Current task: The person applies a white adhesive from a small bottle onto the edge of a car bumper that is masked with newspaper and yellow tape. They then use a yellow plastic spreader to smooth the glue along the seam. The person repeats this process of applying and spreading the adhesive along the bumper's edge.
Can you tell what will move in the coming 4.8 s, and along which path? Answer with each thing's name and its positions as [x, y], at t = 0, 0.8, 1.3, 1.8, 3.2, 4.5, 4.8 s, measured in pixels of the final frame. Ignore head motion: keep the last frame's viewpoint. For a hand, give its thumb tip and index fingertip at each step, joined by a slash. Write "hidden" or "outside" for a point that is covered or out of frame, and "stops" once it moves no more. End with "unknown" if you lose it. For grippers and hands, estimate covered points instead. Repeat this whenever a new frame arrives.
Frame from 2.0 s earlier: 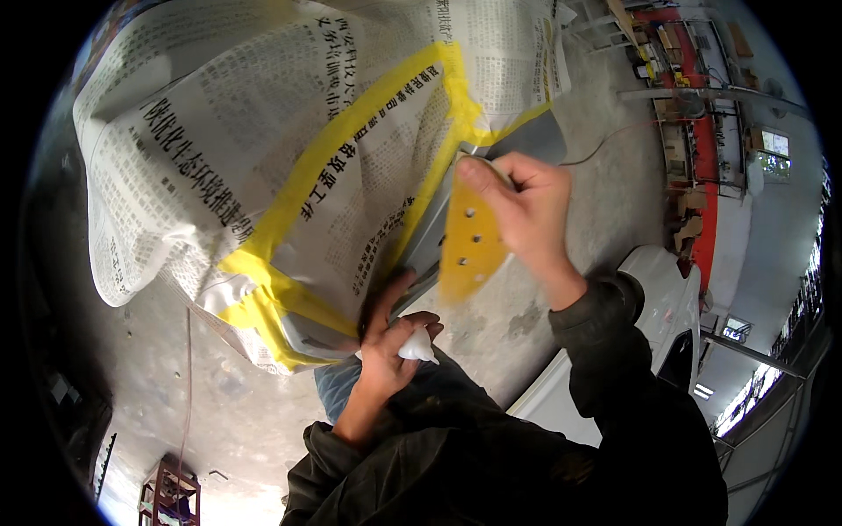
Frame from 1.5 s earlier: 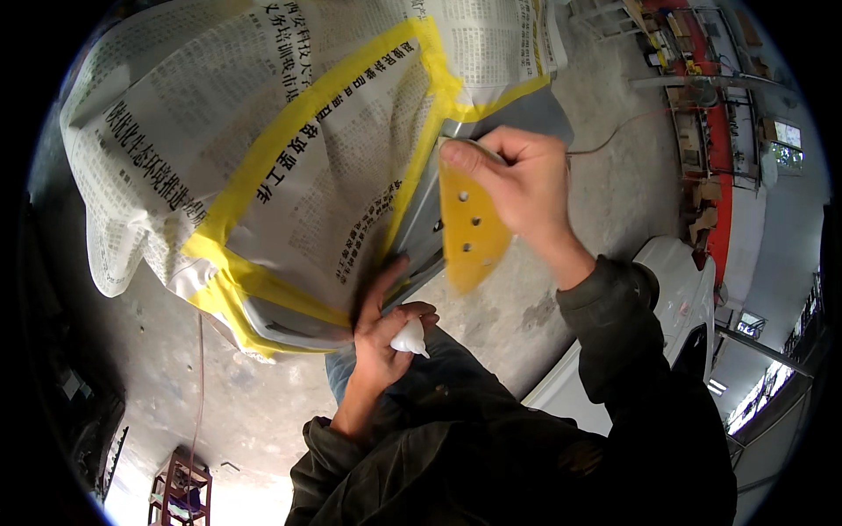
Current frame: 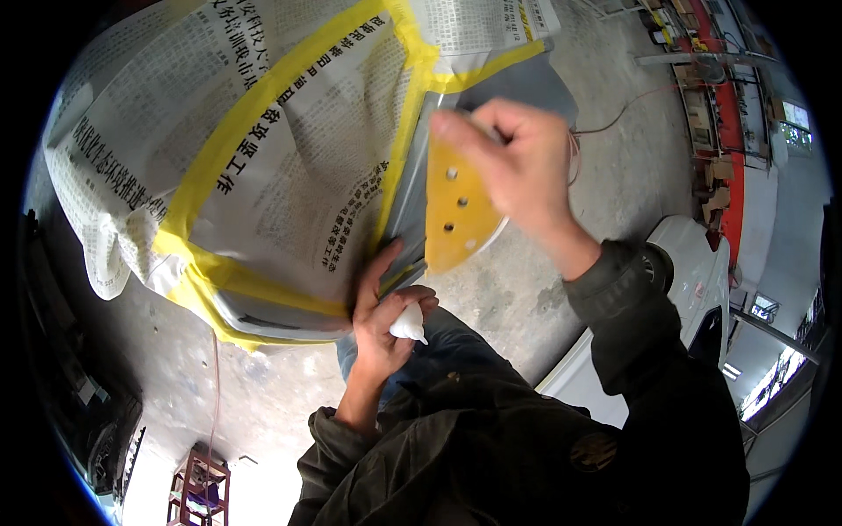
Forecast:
folded yellow perforated sanding disc: [459, 197] [429, 200] [429, 194] [430, 195] [489, 261] [522, 297] [502, 317]
small white glue bottle: [409, 323] [432, 335] [434, 338] [434, 336] [430, 328] [418, 272] [447, 327]
left hand: [428, 304]/[427, 295] [444, 327]/[439, 313] [441, 320]/[442, 312] [440, 319]/[442, 309] [448, 313]/[442, 301] [426, 262]/[423, 252] [477, 322]/[473, 311]
right hand: [436, 129]/[465, 152] [446, 125]/[468, 156] [453, 120]/[475, 148] [460, 117]/[477, 149] [477, 183]/[507, 207] [512, 245]/[532, 256] [485, 257]/[495, 262]

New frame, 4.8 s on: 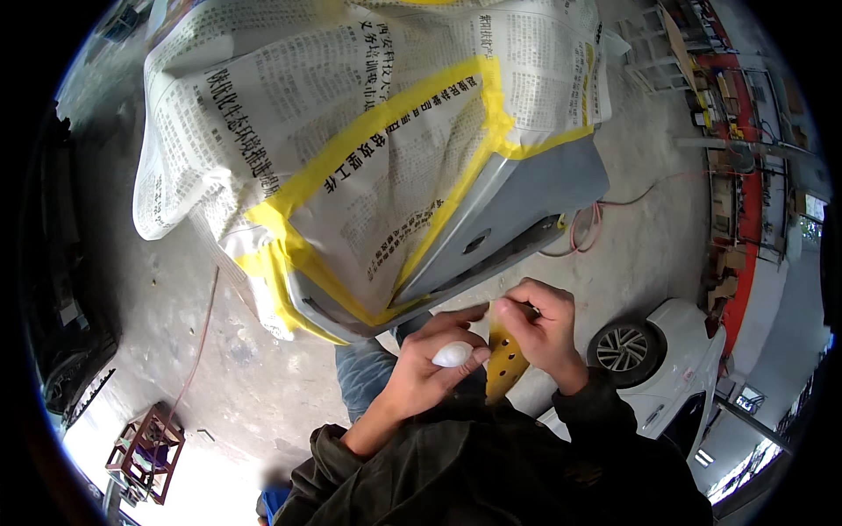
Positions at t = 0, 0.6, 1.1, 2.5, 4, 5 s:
folded yellow perforated sanding disc: [504, 355] [484, 316] [455, 331] [454, 351] stops
small white glue bottle: [454, 354] [456, 333] [487, 318] [493, 249] stops
left hand: [482, 355]/[480, 345] [475, 343]/[477, 327] [463, 352]/[458, 335] [449, 372]/[452, 362] stops
right hand: [502, 300]/[508, 307] [472, 343]/[469, 316] [476, 331]/[481, 301] [503, 252]/[493, 242] stops

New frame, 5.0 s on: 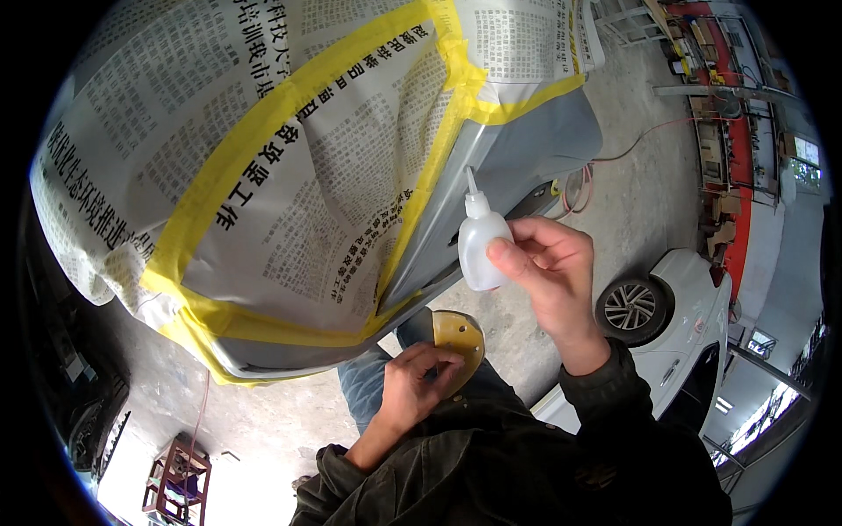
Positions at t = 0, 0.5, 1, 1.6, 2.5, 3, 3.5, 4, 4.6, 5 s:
folded yellow perforated sanding disc: [458, 346] [450, 354] [437, 363] [434, 365] [438, 361] stops
small white glue bottle: [483, 245] [454, 245] [427, 234] stops
left hand: [455, 368]/[456, 358] [447, 373]/[447, 363] [430, 387]/[433, 377] [427, 387]/[428, 376] [431, 385]/[433, 375] stops
right hand: [495, 248]/[485, 236] [458, 259]/[460, 247] [433, 246]/[433, 243] [422, 240]/[420, 241] [424, 237]/[424, 242] [426, 241]/[430, 249] [428, 241]/[432, 252] [425, 232]/[427, 242] [426, 235]/[430, 246] [427, 232]/[434, 249]

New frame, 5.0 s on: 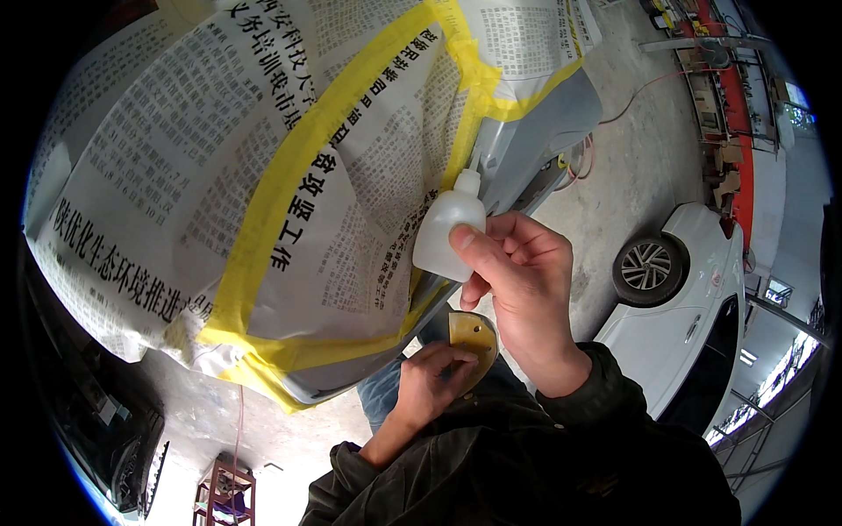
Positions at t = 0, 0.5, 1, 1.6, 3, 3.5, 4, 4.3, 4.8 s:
small white glue bottle: [451, 229] [450, 227] [452, 230] [453, 229] [457, 233] [454, 227] [469, 236] [467, 241] [536, 278]
right hand: [458, 230]/[464, 244] [458, 229]/[466, 246] [461, 231]/[467, 245] [462, 230]/[471, 247] [465, 236]/[475, 251] [462, 229]/[472, 245] [475, 240]/[482, 248] [474, 250]/[474, 247] [534, 296]/[538, 279]

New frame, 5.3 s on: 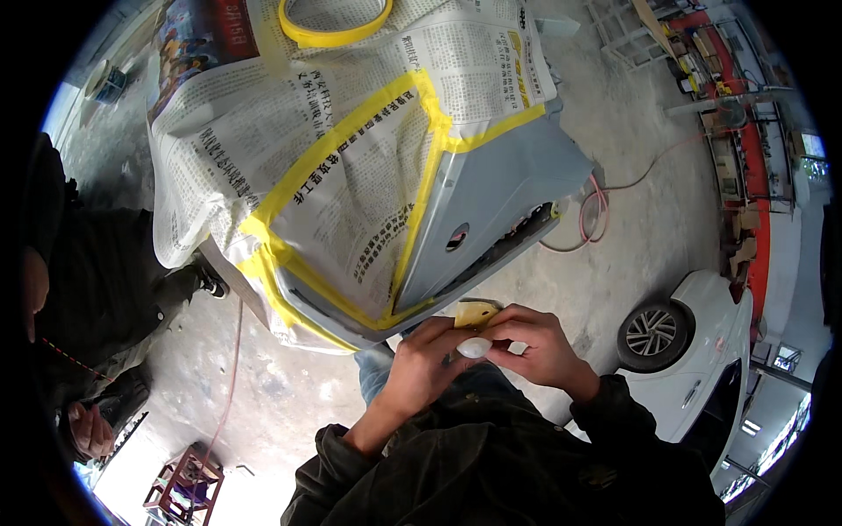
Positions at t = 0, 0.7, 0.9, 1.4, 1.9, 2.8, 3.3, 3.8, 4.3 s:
folded yellow perforated sanding disc: [479, 317] [494, 258] [491, 233] [499, 234] [483, 235] [470, 246] [468, 253] [458, 241] [466, 259]
small white glue bottle: [474, 347] [446, 325] [448, 311] [468, 305] [222, 400] [142, 439] hidden hidden hidden
left hand: [474, 362]/[473, 332] [448, 334]/[451, 312] [447, 323]/[449, 297] [468, 315]/[464, 295] [234, 398]/[221, 389] [168, 416]/[170, 410] [441, 264]/[427, 239] [443, 255]/[434, 232] [446, 259]/[437, 236]
right hand: [487, 353]/[483, 340] [481, 217]/[484, 215] [468, 184]/[479, 182] [490, 180]/[499, 186] [464, 189]/[473, 188] [453, 193]/[465, 194] [451, 204]/[465, 212] [461, 175]/[485, 199] [454, 196]/[480, 215]

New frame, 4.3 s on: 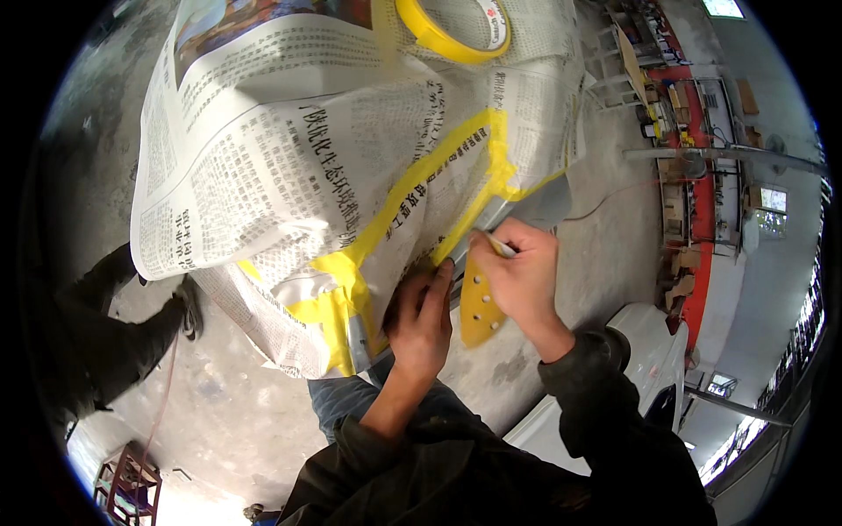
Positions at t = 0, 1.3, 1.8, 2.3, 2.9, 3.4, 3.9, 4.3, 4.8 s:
folded yellow perforated sanding disc: [479, 295] [497, 327] [483, 298] [460, 278] [462, 289] [465, 288] [468, 291] [459, 282] [461, 281]
left hand: [445, 289]/[446, 267] [481, 331]/[481, 319] [439, 338]/[440, 318] [430, 340]/[431, 321] [419, 343]/[434, 326] [418, 343]/[439, 327] [420, 344]/[438, 330] [415, 344]/[429, 325] [420, 344]/[432, 332]
right hand: [475, 232]/[496, 254] [500, 283]/[497, 280] [490, 244]/[496, 243] [492, 224]/[506, 242] [487, 232]/[499, 249] [485, 233]/[499, 250] [485, 228]/[498, 244] stops

